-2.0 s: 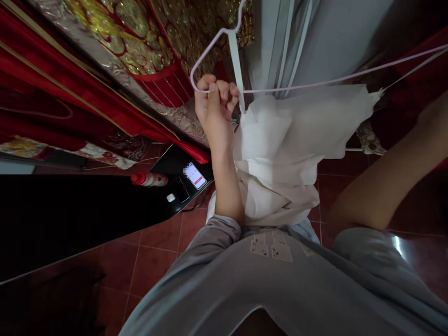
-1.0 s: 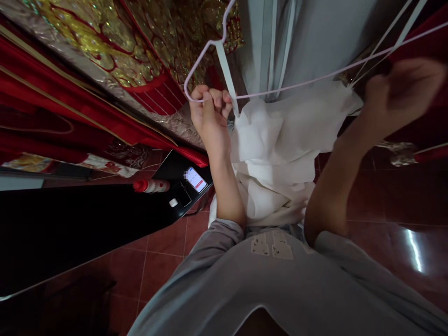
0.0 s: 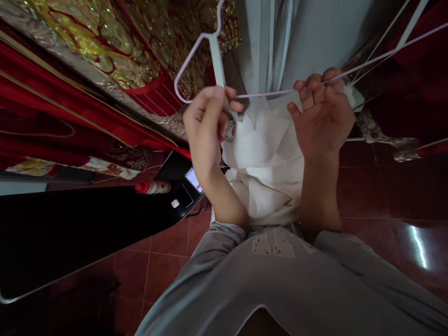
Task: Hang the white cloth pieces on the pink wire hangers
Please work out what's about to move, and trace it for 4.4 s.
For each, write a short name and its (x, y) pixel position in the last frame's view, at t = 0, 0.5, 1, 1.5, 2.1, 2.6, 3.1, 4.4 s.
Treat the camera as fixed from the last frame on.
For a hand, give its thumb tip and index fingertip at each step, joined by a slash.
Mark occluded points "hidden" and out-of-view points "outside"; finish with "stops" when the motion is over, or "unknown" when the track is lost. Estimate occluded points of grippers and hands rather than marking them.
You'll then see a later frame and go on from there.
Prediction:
pink wire hanger: (290, 91) (290, 92) (292, 91) (297, 86) (296, 88) (297, 87) (299, 87) (299, 90)
white cloth garment with straps: (266, 157) (266, 159) (269, 158) (279, 152) (280, 153) (279, 152) (273, 159) (274, 157)
left hand: (219, 88)/(236, 101) (157, 62)/(203, 42) (219, 95)/(232, 92) (219, 91)/(232, 99) (217, 90)/(231, 99) (221, 93)/(234, 100) (232, 94)/(242, 99) (204, 59)/(205, 67)
right hand: (329, 90)/(326, 83) (331, 88)/(327, 85) (327, 88)/(324, 83) (372, 87)/(379, 67) (401, 55)/(386, 68) unknown

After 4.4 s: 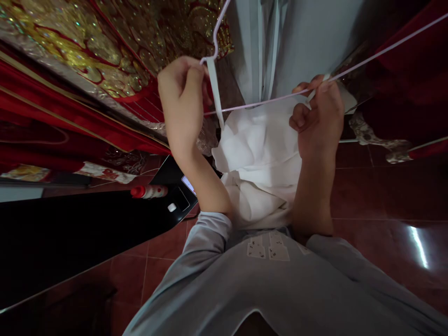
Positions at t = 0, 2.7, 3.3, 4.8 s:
left hand: (191, 68)/(191, 77) (206, 103)/(213, 104) (208, 108)/(215, 109) (209, 101)/(223, 102)
right hand: (329, 79)/(310, 95) (325, 101)/(336, 95) (334, 85)/(305, 94) (329, 82)/(302, 89)

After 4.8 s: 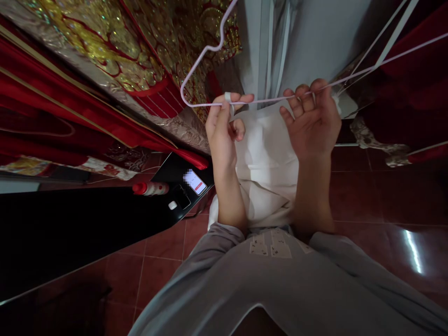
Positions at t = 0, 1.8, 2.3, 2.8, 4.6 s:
pink wire hanger: (290, 97) (298, 91) stops
white cloth garment with straps: (266, 162) (281, 153) (280, 152) (275, 157) (266, 160)
left hand: (223, 98)/(237, 99) (228, 101)/(238, 106) (227, 100)/(237, 107) (229, 100)/(238, 106) (176, 67)/(189, 72)

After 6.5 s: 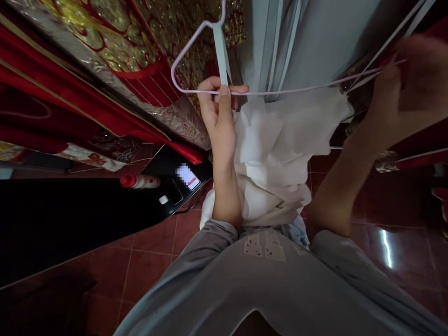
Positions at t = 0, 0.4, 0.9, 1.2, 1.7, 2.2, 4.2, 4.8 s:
white cloth garment with straps: (273, 154) (270, 157) (265, 160) (269, 159) (265, 162) (274, 159) (274, 156) (268, 162)
left hand: (224, 84)/(225, 89) (227, 86)/(229, 89) (220, 97)/(232, 104) (160, 54)/(193, 36) (213, 92)/(220, 87) (221, 90)/(229, 94) (219, 86)/(230, 95) (219, 97)/(218, 90)
right hand: (388, 76)/(405, 65) (359, 80)/(323, 80) (359, 80)/(322, 92) (367, 73)/(325, 92) (352, 78)/(317, 94) (374, 83)/(380, 76) (418, 79)/(418, 57) (348, 78)/(326, 85)

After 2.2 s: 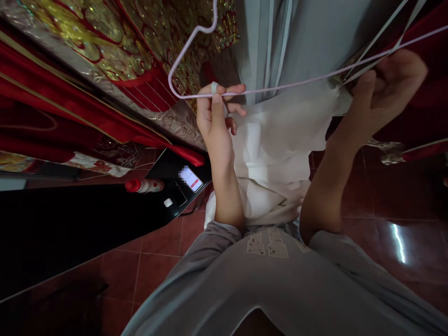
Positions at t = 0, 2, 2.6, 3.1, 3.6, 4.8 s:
left hand: (216, 92)/(223, 95) (214, 88)/(225, 96) (215, 99)/(213, 92) (192, 89)/(188, 76) (120, 27)/(140, 24) (207, 89)/(210, 91)
right hand: (371, 74)/(377, 66) (419, 67)/(417, 44) (343, 71)/(322, 79) (353, 63)/(329, 77) (344, 65)/(324, 79) (439, 73)/outside

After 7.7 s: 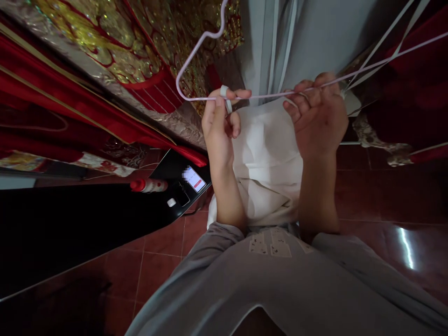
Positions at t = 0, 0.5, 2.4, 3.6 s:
pink wire hanger: (287, 93) (296, 89) (301, 84) (297, 91)
white cloth garment with straps: (266, 161) (274, 156) (275, 158) (269, 159)
left hand: (219, 91)/(235, 97) (216, 90)/(233, 102) (222, 91)/(239, 101) (220, 76)/(212, 55)
right hand: (329, 88)/(316, 90) (369, 76)/(371, 67) (369, 75)/(365, 70) (350, 71)/(331, 79)

